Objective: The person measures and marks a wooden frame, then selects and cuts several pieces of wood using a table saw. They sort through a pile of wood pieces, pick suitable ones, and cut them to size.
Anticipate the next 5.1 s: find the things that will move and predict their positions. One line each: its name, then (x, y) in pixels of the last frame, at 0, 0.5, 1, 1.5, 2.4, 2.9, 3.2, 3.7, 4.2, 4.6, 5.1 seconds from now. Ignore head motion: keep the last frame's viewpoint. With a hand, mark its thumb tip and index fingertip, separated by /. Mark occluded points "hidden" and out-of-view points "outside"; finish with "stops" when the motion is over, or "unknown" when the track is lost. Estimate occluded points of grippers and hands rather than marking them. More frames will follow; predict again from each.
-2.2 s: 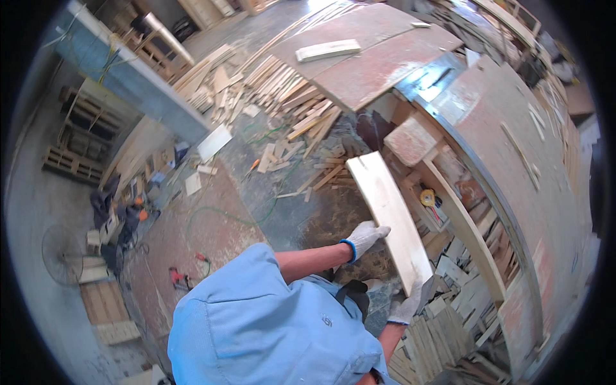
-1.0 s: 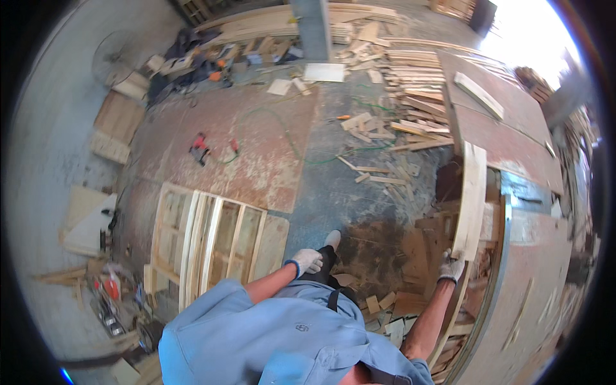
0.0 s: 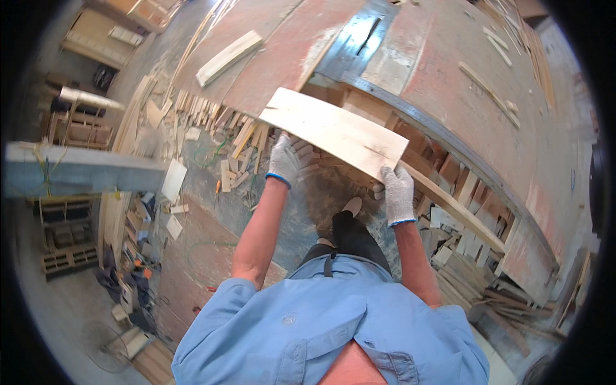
wide pale wooden plank: (335, 130) (340, 92) (346, 62) (351, 62) (351, 62) (352, 60) (354, 56) (358, 49) (359, 45) (360, 45) (362, 41)
left hand: (285, 132)/(301, 135) (301, 90)/(306, 89) (319, 56)/(322, 59) (315, 55)/(318, 58) (312, 55)/(315, 59) (314, 54)/(317, 56) (319, 50)/(321, 54) (322, 43)/(326, 46) (327, 38)/(329, 43) (329, 37)/(330, 42) (332, 34)/(334, 38)
right hand: (386, 166)/(381, 163) (402, 124)/(396, 124) (399, 86)/(396, 94) (401, 89)/(398, 96) (399, 90)/(396, 96) (402, 86)/(399, 92) (405, 81)/(401, 88) (408, 73)/(405, 80) (409, 70)/(407, 76) (412, 69)/(411, 72) (413, 67)/(414, 70)

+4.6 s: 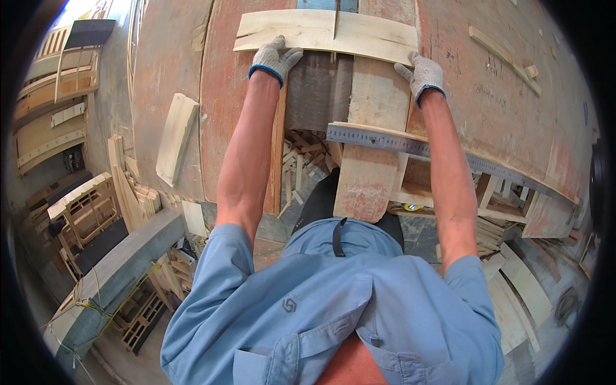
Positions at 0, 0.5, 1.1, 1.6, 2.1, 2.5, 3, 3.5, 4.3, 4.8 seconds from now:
wide pale wooden plank: (327, 32) (326, 24) (286, 71) (365, 76) (363, 74) (364, 69) (366, 54) (366, 55) (367, 39) (385, 25)
left hand: (278, 36)/(283, 38) (281, 29)/(285, 30) (274, 85)/(283, 84) (359, 85)/(361, 87) (361, 89)/(361, 88) (365, 84)/(363, 83) (364, 65)/(366, 68) (364, 65)/(366, 69) (361, 45)/(366, 51) (359, 28)/(364, 31)
right hand: (411, 51)/(409, 50) (412, 44)/(412, 44) (490, 106)/(495, 108) (402, 90)/(401, 102) (400, 88)/(397, 100) (402, 84)/(399, 96) (405, 68)/(405, 80) (406, 69)/(403, 81) (405, 51)/(401, 63) (411, 42)/(407, 52)

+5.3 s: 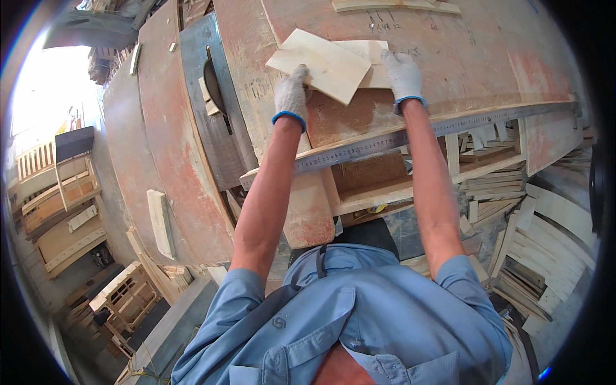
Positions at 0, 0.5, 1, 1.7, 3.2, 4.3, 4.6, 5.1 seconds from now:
wide pale wooden plank: (320, 65) (343, 121) (403, 240) (456, 291) (442, 337) hidden hidden hidden
short pale cut board: (366, 60) (392, 119) (414, 258) (421, 329) (404, 347) (404, 347) (404, 347) hidden
left hand: (302, 67)/(304, 70) (308, 108)/(313, 96) (387, 214)/(388, 202) (457, 270)/(456, 265) (466, 235)/(468, 234) (362, 277)/(363, 279) (329, 268)/(331, 269) (278, 241)/(281, 240)
right hand: (380, 53)/(387, 59) (408, 125)/(398, 121) (420, 254)/(411, 251) (414, 330)/(411, 326) (393, 285)/(396, 280) (319, 262)/(321, 259) (210, 258)/(207, 251) (171, 226)/(164, 215)

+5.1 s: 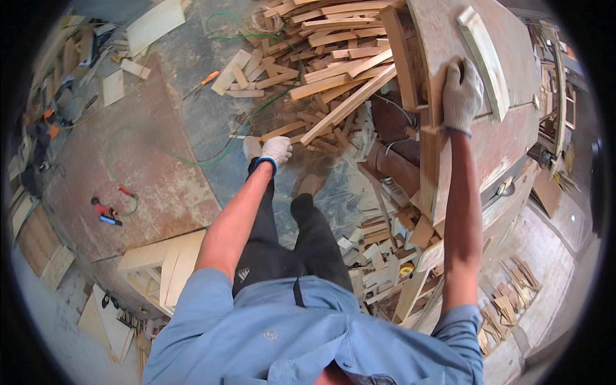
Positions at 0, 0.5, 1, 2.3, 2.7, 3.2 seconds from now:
long narrow wooden strip: (348, 105) (348, 105) (348, 105) (356, 85) (297, 113) (281, 141)
pale wooden batten: (351, 85) (351, 85) (347, 81) (334, 94) stops
left hand: (288, 141)/(291, 145) (310, 81)/(306, 82) (319, 86)/(316, 86) (345, 98)/(341, 97) (221, 181)/(219, 160) (199, 248)/(212, 250)
right hand: (454, 65)/(463, 60) (469, 80)/(474, 70) (462, 93)/(480, 75) (462, 87)/(469, 66) (473, 81)/(477, 73) (452, 67)/(458, 61)

